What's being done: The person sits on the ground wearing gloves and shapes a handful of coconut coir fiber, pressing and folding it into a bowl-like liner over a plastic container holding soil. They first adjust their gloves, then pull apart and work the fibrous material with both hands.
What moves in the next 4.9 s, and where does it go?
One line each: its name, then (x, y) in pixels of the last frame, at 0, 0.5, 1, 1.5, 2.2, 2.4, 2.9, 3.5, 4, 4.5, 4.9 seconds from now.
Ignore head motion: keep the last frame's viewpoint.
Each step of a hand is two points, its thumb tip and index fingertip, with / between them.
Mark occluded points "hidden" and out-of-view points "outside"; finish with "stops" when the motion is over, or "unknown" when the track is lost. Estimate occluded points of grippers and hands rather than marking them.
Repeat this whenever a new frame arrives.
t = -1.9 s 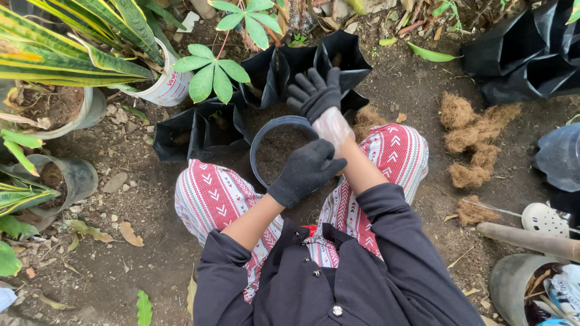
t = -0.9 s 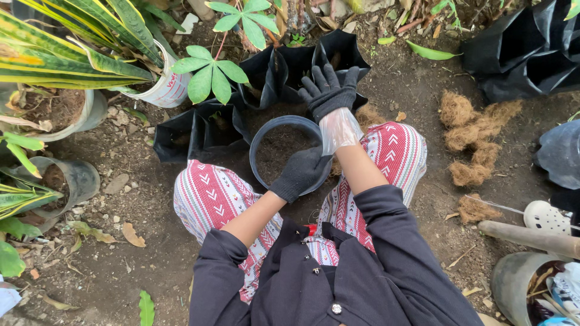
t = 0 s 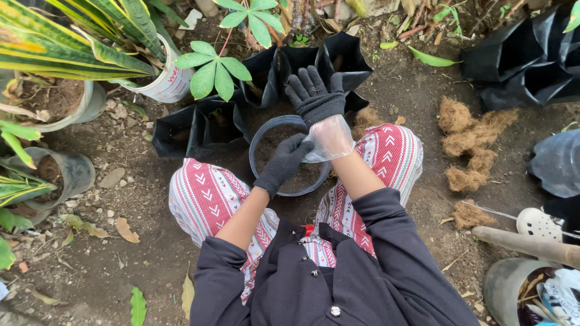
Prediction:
left hand: (311, 144)/(315, 146) (324, 147)/(328, 151) (317, 155)/(319, 150) (315, 152)/(325, 134) (329, 169)/(322, 164) (332, 171)/(328, 163) (331, 167)/(326, 164) (334, 156)/(325, 146) (332, 158)/(328, 150) (326, 146)/(303, 111) (322, 148)/(300, 116)
right hand: (341, 74)/(311, 68) (338, 75)/(313, 71) (341, 77)/(315, 73) (345, 76)/(321, 71) (303, 91)/(283, 102) (311, 92)/(287, 94) (303, 102)/(282, 107) (290, 102)/(284, 117) (304, 100)/(287, 107) (309, 94)/(293, 99) (309, 96)/(293, 103)

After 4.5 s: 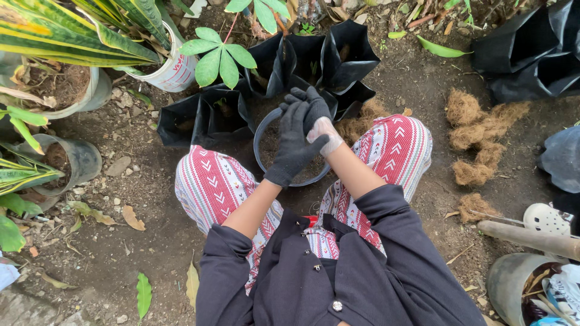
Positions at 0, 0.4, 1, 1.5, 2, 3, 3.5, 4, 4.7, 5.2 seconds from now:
left hand: (327, 138)/(306, 104) (323, 140)/(303, 109) (327, 138)/(310, 120) (330, 149)/(333, 136) (328, 158)/(329, 153) (327, 156)/(331, 150) (337, 152)/(330, 142) (333, 152)/(337, 141) (328, 142)/(307, 119) (331, 143)/(313, 145)
right hand: (312, 87)/(296, 92) (311, 90)/(296, 96) (312, 87)/(299, 95) (312, 90)/(298, 95) (305, 86)/(287, 90) (296, 101)/(282, 108) (293, 110)/(284, 115) (298, 93)/(292, 104) (307, 94)/(293, 99) (305, 97)/(292, 102)

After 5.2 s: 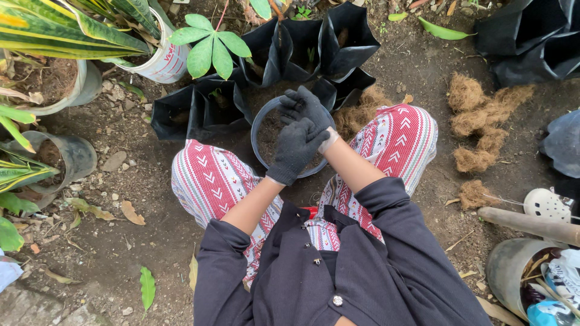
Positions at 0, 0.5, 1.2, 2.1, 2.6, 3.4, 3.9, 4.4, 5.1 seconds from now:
left hand: (328, 135)/(309, 137) (331, 138)/(314, 130) (328, 139)/(326, 133) (326, 142)/(321, 135) (325, 153)/(330, 135) (326, 146)/(325, 137) (324, 144)/(322, 136) (325, 140)/(314, 133) (338, 151)/(333, 144)
right hand: (301, 87)/(288, 93) (307, 88)/(295, 92) (293, 92)/(294, 101) (288, 112)/(283, 98) (301, 91)/(293, 96) (295, 96)/(287, 103) (289, 104)/(284, 112) (294, 99)/(289, 106) (303, 90)/(288, 94)

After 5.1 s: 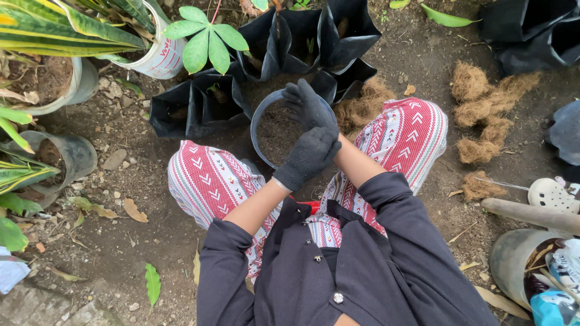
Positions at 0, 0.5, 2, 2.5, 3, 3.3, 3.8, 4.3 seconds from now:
left hand: (340, 145)/(334, 137) (329, 144)/(333, 123) (325, 145)/(326, 137) (328, 136)/(322, 125) (337, 138)/(336, 128) (334, 126)/(336, 114) (308, 116)/(301, 101) (302, 118)/(297, 107)
right hand: (303, 83)/(288, 86) (315, 69)/(297, 75) (293, 94)/(283, 99) (294, 91)/(285, 94) (305, 74)/(292, 75) (331, 30)/(299, 33) (325, 3)/outside (329, 17)/(306, 13)

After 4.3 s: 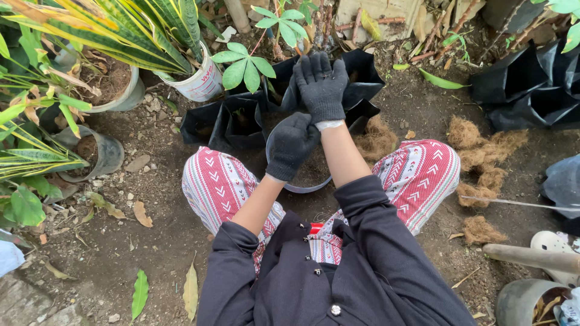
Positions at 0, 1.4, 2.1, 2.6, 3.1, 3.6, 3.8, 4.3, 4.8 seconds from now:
left hand: (312, 128)/(309, 118) (326, 157)/(321, 154) (333, 157)/(334, 148) (331, 169)/(330, 162) (316, 132)/(313, 130) (328, 121)/(325, 108) (357, 126)/(355, 105) (368, 149)/(371, 128) (367, 135)/(366, 122)
right hand: (342, 57)/(324, 52) (284, 107)/(301, 85) (293, 130)/(298, 109) (295, 135)/(301, 128) (294, 162)/(284, 147) (314, 135)/(316, 114) (346, 128)/(350, 104) (361, 161)/(366, 161) (366, 149)/(365, 148)

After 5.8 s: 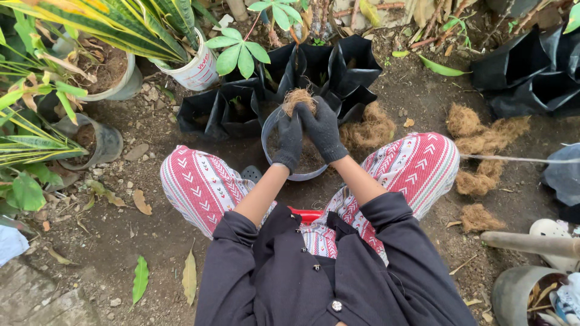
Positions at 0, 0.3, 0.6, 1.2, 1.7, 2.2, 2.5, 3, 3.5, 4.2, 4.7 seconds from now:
clump of brown coconut coir fiber: (300, 105) (300, 123) (295, 129) (290, 116) (299, 83) (286, 77) (295, 83) (295, 95) (295, 102) (284, 98) (293, 112)
left hand: (296, 108)/(296, 103) (285, 110)/(295, 104) (276, 108)/(292, 102) (283, 101)/(291, 100) (279, 87)/(280, 83) (281, 81)/(276, 65) (294, 91)/(292, 70) (291, 92)/(290, 76) (294, 105)/(291, 86) (276, 101)/(274, 85) (290, 103)/(288, 88)
right hand: (300, 107)/(304, 102) (313, 101)/(302, 104) (313, 100)/(296, 103) (318, 90)/(313, 83) (320, 81)/(317, 79) (307, 79)/(307, 74) (300, 75)/(300, 74) (305, 81)/(304, 79) (308, 96)/(305, 89) (295, 94)/(294, 89) (296, 94)/(295, 87)

